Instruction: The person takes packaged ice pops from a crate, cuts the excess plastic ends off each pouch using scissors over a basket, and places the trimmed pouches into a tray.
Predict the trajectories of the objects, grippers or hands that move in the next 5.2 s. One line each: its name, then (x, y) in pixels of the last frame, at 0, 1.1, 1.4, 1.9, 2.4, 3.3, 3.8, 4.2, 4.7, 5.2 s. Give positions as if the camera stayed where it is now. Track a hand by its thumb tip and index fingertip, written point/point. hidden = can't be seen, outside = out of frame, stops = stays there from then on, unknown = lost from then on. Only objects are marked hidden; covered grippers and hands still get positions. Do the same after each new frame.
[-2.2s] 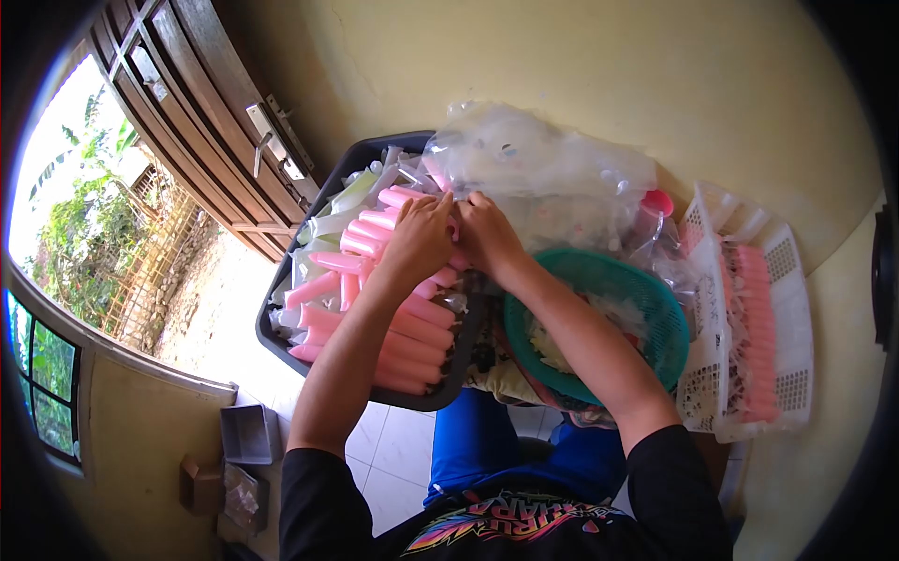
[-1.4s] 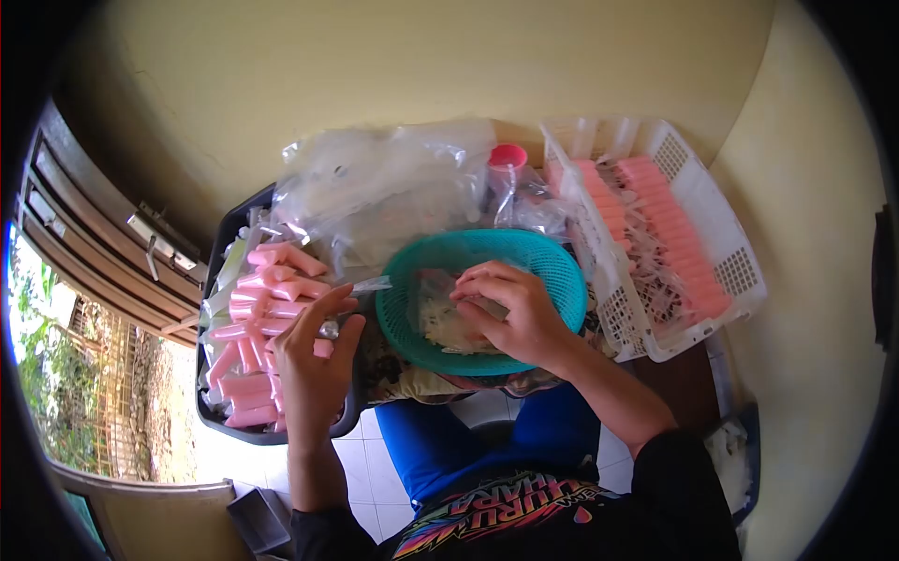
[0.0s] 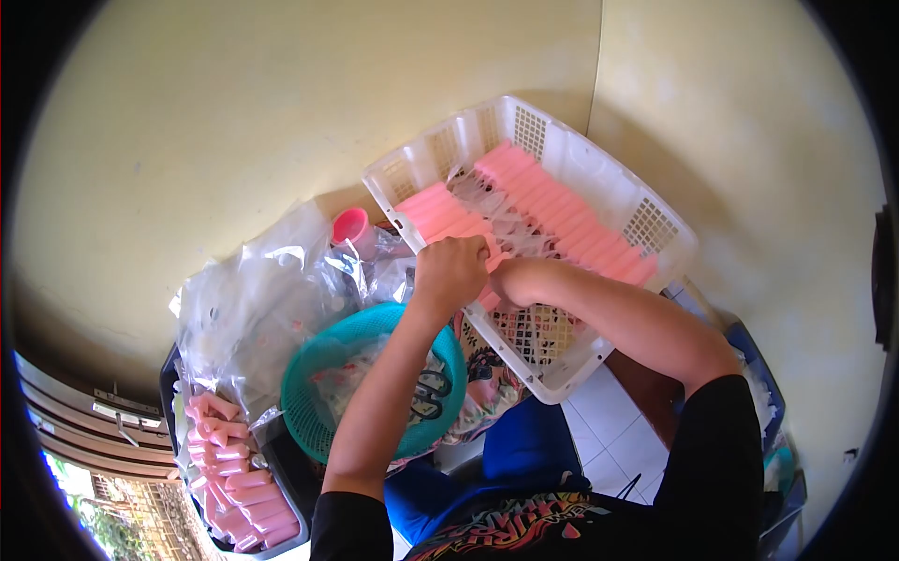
pink ice pop pouch: hidden (492, 264) (493, 241) (439, 254) (378, 399) (376, 448) (366, 448) (362, 452) (371, 448) (380, 448)
left hand: (479, 251)/(479, 255) (482, 263)/(482, 258) (477, 258)/(477, 247) (452, 279)/(437, 252) (394, 414)/(358, 371) (361, 418)/(362, 409) (358, 416)/(376, 412) (357, 419)/(376, 414) (369, 423)/(384, 430) (385, 428)/(388, 431)
right hand: (505, 311)/(514, 298) (523, 297)/(506, 290) (503, 251)/(491, 234) (468, 254)/(477, 209) (392, 402)/(388, 382) (361, 416)/(360, 413) (359, 410)/(355, 407) (357, 421)/(350, 411) (366, 412)/(367, 407) (367, 395)/(366, 393)

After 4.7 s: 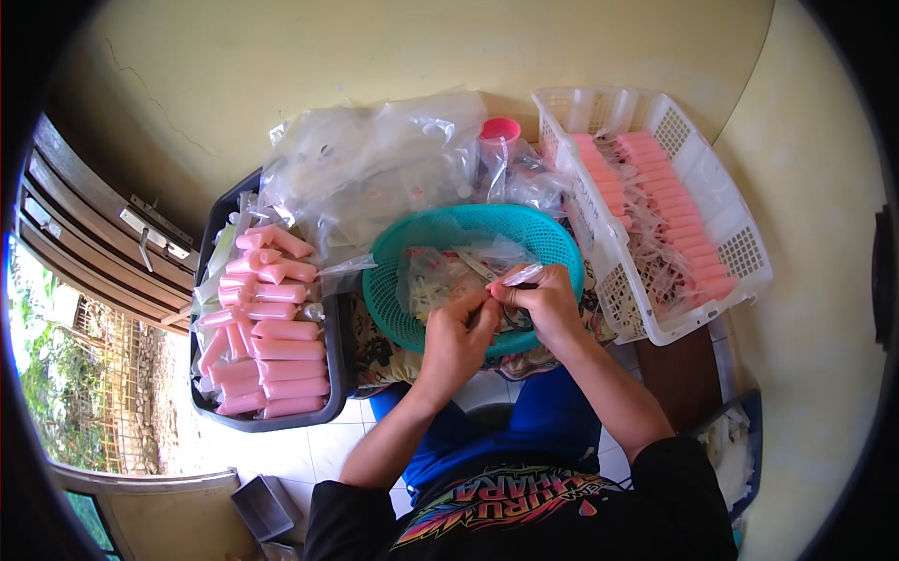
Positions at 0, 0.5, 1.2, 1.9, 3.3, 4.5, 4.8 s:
pink ice pop pouch: (475, 330) (480, 335) (478, 347) (472, 349) (454, 331) (433, 274) (432, 271)
black-handled scissors: (500, 286) (500, 286) (500, 286) (500, 286) (509, 288) (533, 312) (533, 312)
left hand: (491, 300)/(497, 315) (502, 313)/(499, 319) (490, 327)/(491, 336) (486, 330)/(489, 335) (472, 296)/(466, 287) (449, 267)/(438, 245) (441, 263)/(432, 245)
right hand: (491, 288)/(489, 285) (493, 275)/(489, 273) (483, 270)/(484, 271) (491, 264)/(486, 269) (503, 296)/(505, 276) (531, 345)/(528, 302) (532, 348)/(523, 320)

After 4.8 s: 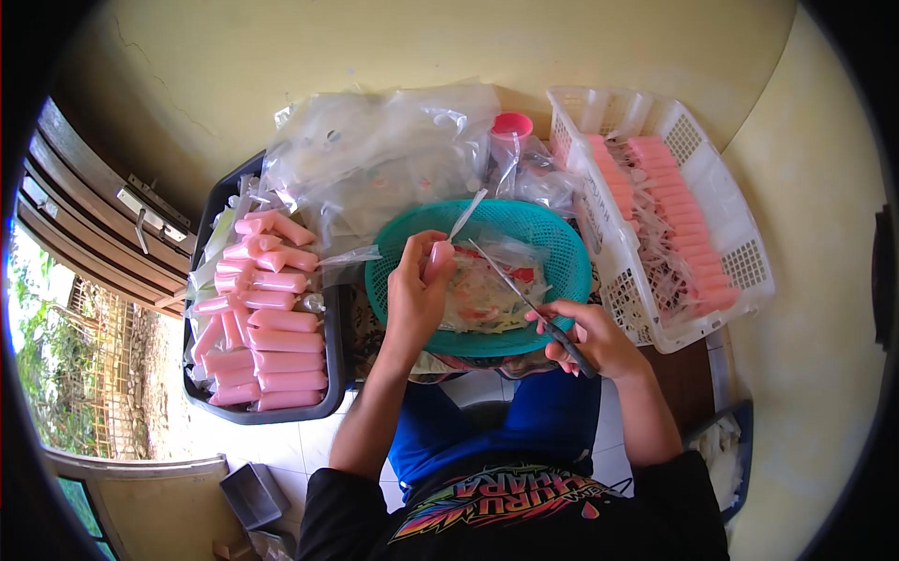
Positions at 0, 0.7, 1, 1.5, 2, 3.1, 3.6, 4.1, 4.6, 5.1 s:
pink ice pop pouch: (440, 266) (459, 276) (462, 278) (464, 279) (463, 279) (450, 279) (448, 276) (420, 303) (340, 293) (267, 215)
black-handled scissors: (538, 313) (531, 309) (532, 307) (531, 307) (530, 308) (513, 279) (515, 278) hidden hidden hidden
left hand: (450, 258)/(440, 239) (472, 267)/(466, 257) (474, 267)/(472, 256) (477, 270)/(476, 260) (477, 270)/(476, 263) (463, 279)/(449, 257) (457, 274)/(442, 258) (431, 308)/(421, 295) (328, 321)/(313, 287) (254, 234)/(237, 204)
right hand: (540, 351)/(530, 321) (533, 343)/(523, 313) (532, 341)/(523, 311) (529, 338)/(520, 310) (529, 338)/(518, 311) (531, 297)/(517, 273) (513, 291)/(510, 261) (433, 305)/(426, 293) (356, 279)/(351, 268) (267, 212)/(265, 203)

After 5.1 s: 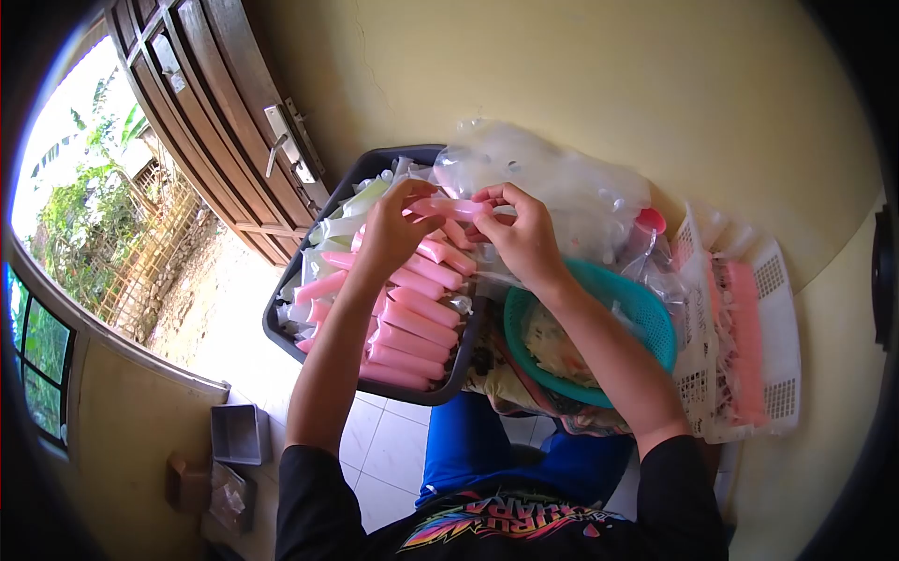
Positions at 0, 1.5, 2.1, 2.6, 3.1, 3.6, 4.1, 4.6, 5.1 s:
pink ice pop pouch: (449, 209) (440, 185) stops
pink ice pop pouch: hidden hidden hidden hidden hidden (721, 328) (710, 332) (713, 330) (746, 309)
left hand: (440, 221)/(433, 187) (433, 206)/(434, 194) (533, 302)/(536, 284) (646, 368)/(651, 354) (725, 345)/(725, 336) (718, 324)/(717, 318) (703, 330)/(698, 325) (706, 327)/(700, 322) (739, 322)/(731, 303)
right hand: (476, 213)/(474, 204) (453, 210)/(452, 206) (570, 303)/(569, 292) (678, 375)/(680, 368) (744, 331)/(746, 325) (716, 341)/(716, 337) (692, 362)/(697, 350) (707, 357)/(708, 352) (750, 313)/(754, 304)

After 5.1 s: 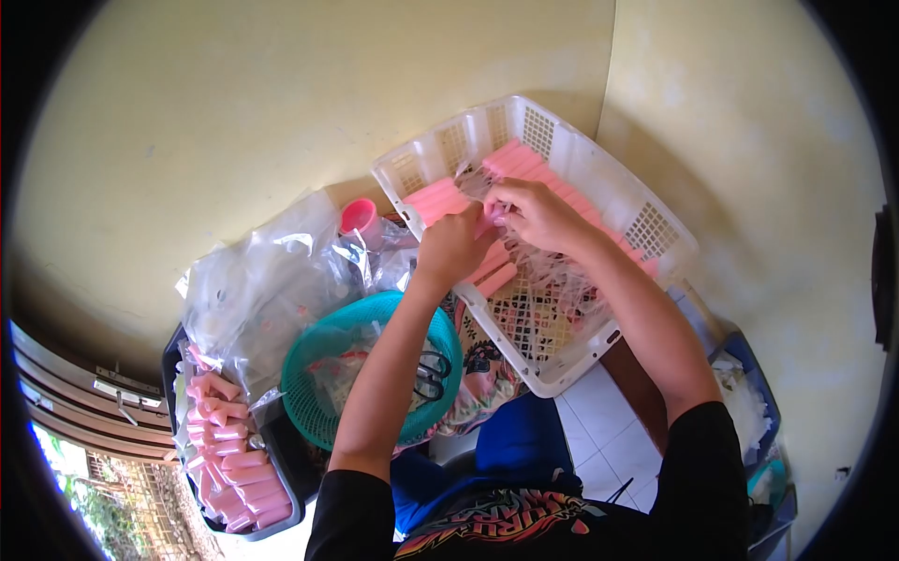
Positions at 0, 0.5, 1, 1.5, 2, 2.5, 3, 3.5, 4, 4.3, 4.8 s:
pink ice pop pouch: (487, 220) (403, 218) (371, 356) (346, 405) (351, 414) (341, 413) (342, 414) (347, 415) (348, 416) (345, 419) (336, 421)
left hand: (500, 233)/(476, 223) (424, 209)/(414, 195) (370, 347)/(372, 321) (350, 395)/(357, 375) (351, 394)/(366, 390) (347, 402)/(352, 400) (352, 404)/(356, 404) (358, 402)/(360, 406) (360, 406)/(357, 412) (355, 408)/(356, 412) (343, 412)/(344, 414)
right hand: (494, 220)/(490, 207) (514, 177)/(518, 148) (404, 372)/(396, 342) (349, 384)/(346, 374) (357, 386)/(353, 384) (343, 383)/(342, 380) (341, 376)/(339, 374) (339, 364)/(340, 364) (340, 362)/(340, 361) (335, 363)/(335, 363) (329, 356)/(332, 366)

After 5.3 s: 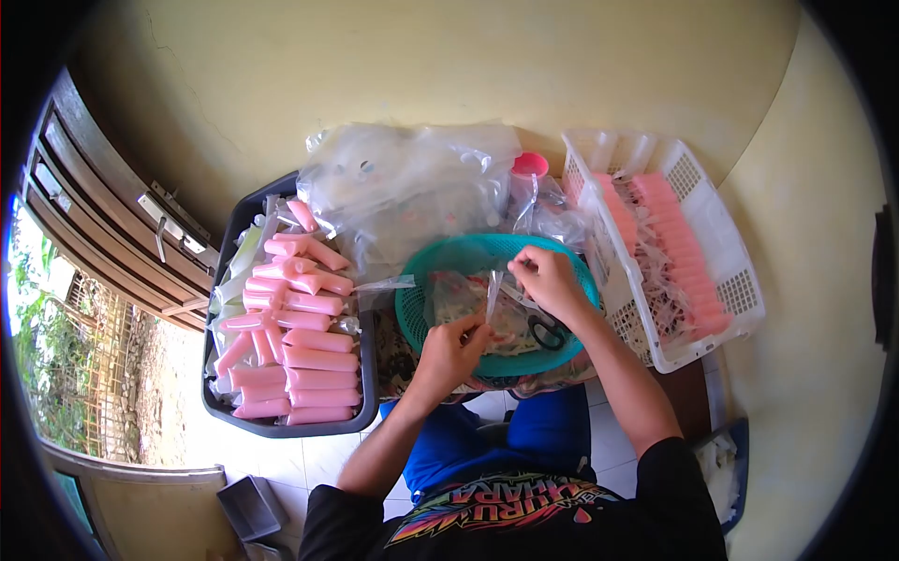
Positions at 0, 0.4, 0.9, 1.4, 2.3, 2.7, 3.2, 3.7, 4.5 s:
pink ice pop pouch: (468, 346) (469, 352) (471, 338) (466, 294) (479, 301) (480, 301) (482, 300) (483, 300) (477, 306)
black-handled scissors: (534, 318) (530, 308) (538, 316) (555, 338) (548, 332) (547, 330) (548, 330) (551, 332) (531, 312)
left hand: (486, 331)/(486, 329) (485, 308)/(495, 320) (484, 299)/(490, 296) (481, 284)/(474, 274) (495, 305)/(496, 287) (496, 303)/(501, 288) (498, 301)/(502, 289) (500, 302)/(503, 290) (490, 307)/(481, 291)
right hand: (511, 269)/(517, 268) (548, 320)/(535, 303) (544, 336)/(538, 305) (557, 372)/(549, 338) (549, 358)/(540, 342) (549, 355)/(537, 337) (548, 356)/(539, 338) (552, 357)/(541, 339) (541, 326)/(535, 306)

